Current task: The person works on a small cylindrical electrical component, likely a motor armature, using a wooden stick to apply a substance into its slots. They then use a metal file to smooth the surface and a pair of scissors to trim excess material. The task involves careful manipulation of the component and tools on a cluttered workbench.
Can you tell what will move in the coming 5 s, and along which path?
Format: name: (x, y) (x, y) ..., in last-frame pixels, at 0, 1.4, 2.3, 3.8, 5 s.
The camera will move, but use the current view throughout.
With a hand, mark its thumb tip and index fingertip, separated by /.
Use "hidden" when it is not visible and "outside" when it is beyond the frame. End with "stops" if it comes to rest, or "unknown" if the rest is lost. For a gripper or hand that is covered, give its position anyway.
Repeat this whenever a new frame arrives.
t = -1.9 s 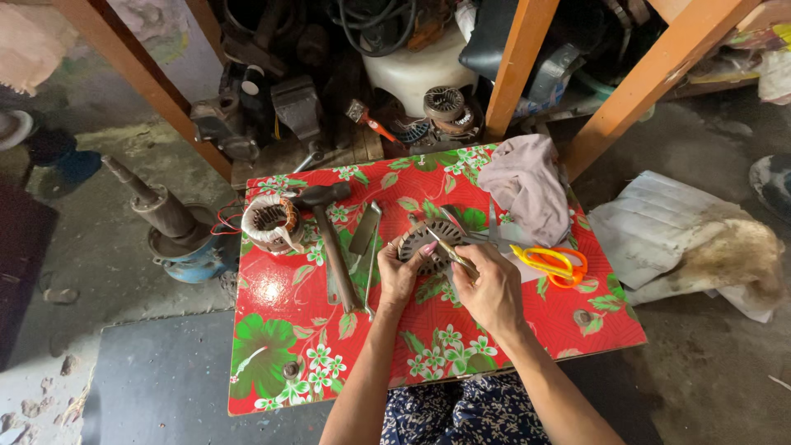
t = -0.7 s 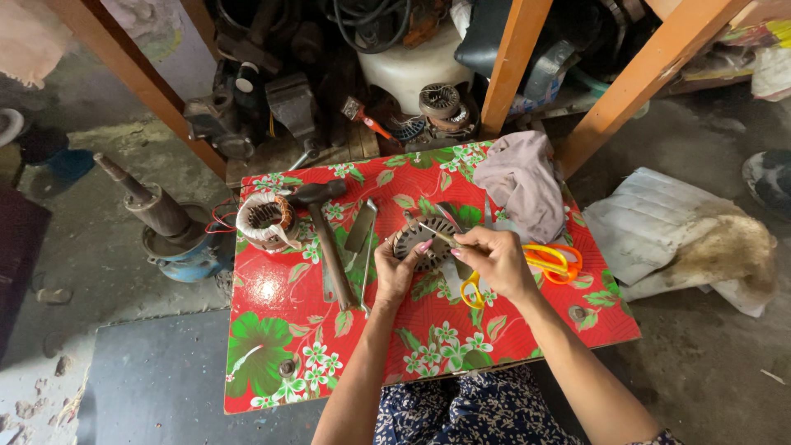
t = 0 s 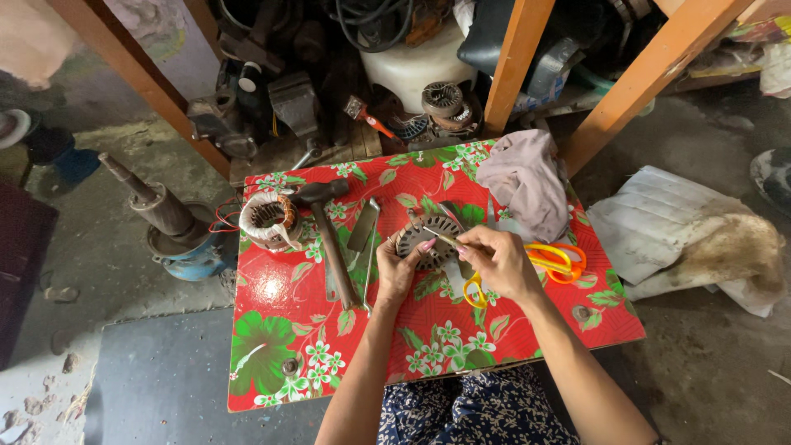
round slotted metal armature with shaft: (428, 244) (426, 233) (428, 233) (428, 230) (432, 225)
screwdriver with yellowish handle: (451, 241) (428, 227) stops
right hand: (463, 250)/(460, 244) (430, 242)/(430, 241) (425, 240)/(433, 235) (432, 238)/(439, 238) (421, 249)/(426, 254)

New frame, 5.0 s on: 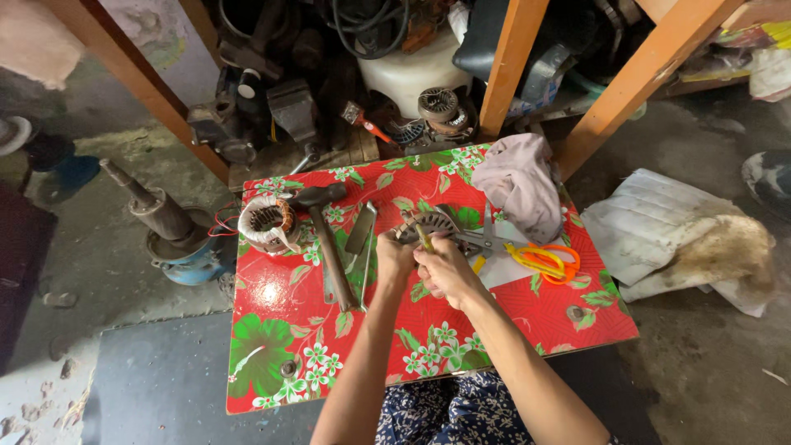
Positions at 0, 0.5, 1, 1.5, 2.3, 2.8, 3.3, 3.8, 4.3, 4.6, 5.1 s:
screwdriver with yellowish handle: (423, 237) (420, 238) (414, 232) (410, 232) (407, 263) (455, 232) (455, 212) (449, 215) (448, 214) (440, 216) (437, 216)
left hand: (422, 239)/(418, 229) (412, 240)/(402, 237) (409, 236)/(392, 227) (419, 239)/(409, 233) (429, 242)/(428, 226) (434, 248)/(423, 225) (419, 236)/(415, 215) stops
right hand: (417, 253)/(422, 258) (408, 251)/(416, 264) (397, 242)/(416, 252) (375, 247)/(433, 237) (404, 281)/(413, 278) (455, 233)/(457, 224) (458, 211)/(460, 203) (459, 214)/(459, 206) stops

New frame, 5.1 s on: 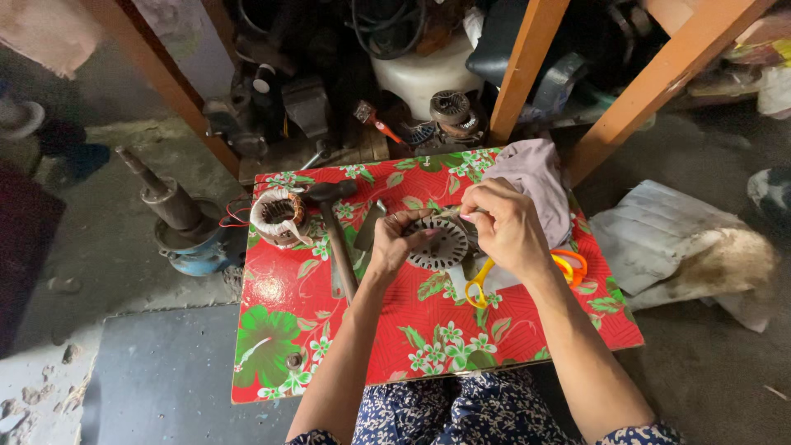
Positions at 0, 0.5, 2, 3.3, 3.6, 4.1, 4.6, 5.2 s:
screwdriver with yellowish handle: (454, 214) (450, 214) (404, 173) (398, 180) (390, 181) (409, 179) (440, 187) (437, 191)
red and silver metal chisel: hidden hidden (460, 227) (504, 193) (471, 216) (466, 221) stops
left hand: (433, 233)/(430, 213) (432, 234)/(429, 214) (422, 201)/(420, 201) (422, 202)/(415, 208) (414, 202)/(411, 205) (427, 205)/(428, 200) (437, 213)/(438, 209) (435, 214)/(436, 208)
right hand: (476, 211)/(471, 208) (471, 213)/(467, 208) (475, 247)/(477, 243) (513, 160)/(501, 168) (448, 238)/(457, 218) (449, 241)/(457, 219) (446, 240)/(461, 228) (446, 240)/(456, 222)

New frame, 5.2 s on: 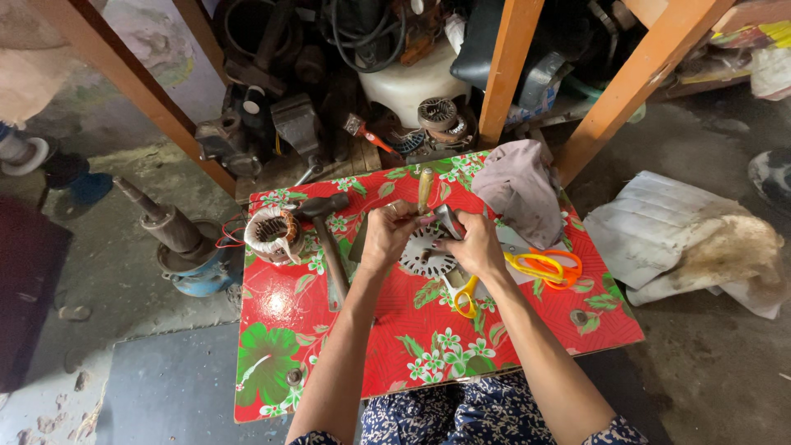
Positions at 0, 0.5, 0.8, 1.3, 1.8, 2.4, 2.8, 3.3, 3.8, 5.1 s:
red and silver metal chisel: (451, 224) (450, 224) (459, 212) (504, 134) (505, 163) (497, 174) (492, 177) (477, 128) (479, 125) (460, 224)
right hand: (436, 245)/(445, 226) (437, 245)/(446, 226) (444, 221)/(454, 223) (483, 136)/(497, 122) (488, 159)/(500, 152) (480, 171)/(491, 162) (474, 173)/(485, 164) (456, 126)/(463, 119) (455, 129)/(459, 124) (462, 227)/(466, 220)

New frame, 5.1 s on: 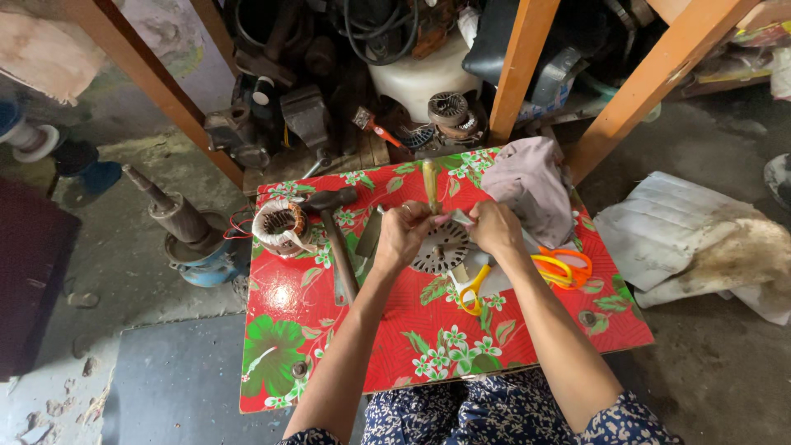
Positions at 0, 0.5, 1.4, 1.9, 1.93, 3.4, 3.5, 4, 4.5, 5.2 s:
screwdriver with yellowish handle: (431, 190) (462, 208) (463, 228) (467, 225) (467, 225) (468, 234) (470, 233) (465, 237) (441, 228) (423, 209)
left hand: (444, 218)/(440, 210) (448, 242)/(426, 198) (448, 265)/(440, 249) (451, 269)/(447, 248) (450, 268)/(447, 248) (447, 265)/(443, 246) (447, 264)/(441, 241) (445, 260)/(432, 233) stops
right hand: (468, 225)/(473, 218) (452, 211)/(456, 200) (466, 227)/(470, 195) (462, 230)/(473, 195) (462, 231)/(472, 196) (463, 235)/(479, 222) (464, 234)/(482, 222) (460, 237)/(474, 225) (446, 229)/(443, 211) (426, 209)/(420, 187)

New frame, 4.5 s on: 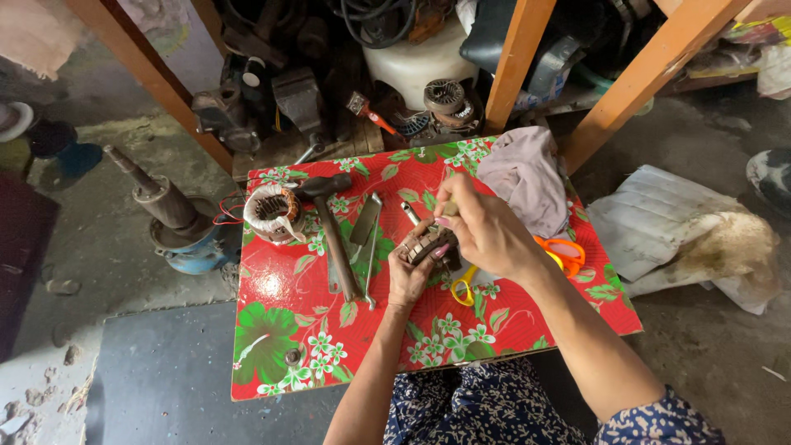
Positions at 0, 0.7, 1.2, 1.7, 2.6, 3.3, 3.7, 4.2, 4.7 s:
screwdriver with yellowish handle: (445, 214) (426, 194) (459, 197) (462, 210) (463, 195) (454, 196) (459, 197) (485, 208) (474, 217)
right hand: (449, 215)/(448, 196) (428, 195)/(424, 171) (448, 201)/(461, 183) (456, 212)/(465, 196) (455, 198)/(469, 180) (447, 201)/(458, 180) (450, 199)/(463, 182) (479, 205)/(499, 190) (474, 219)/(481, 214)

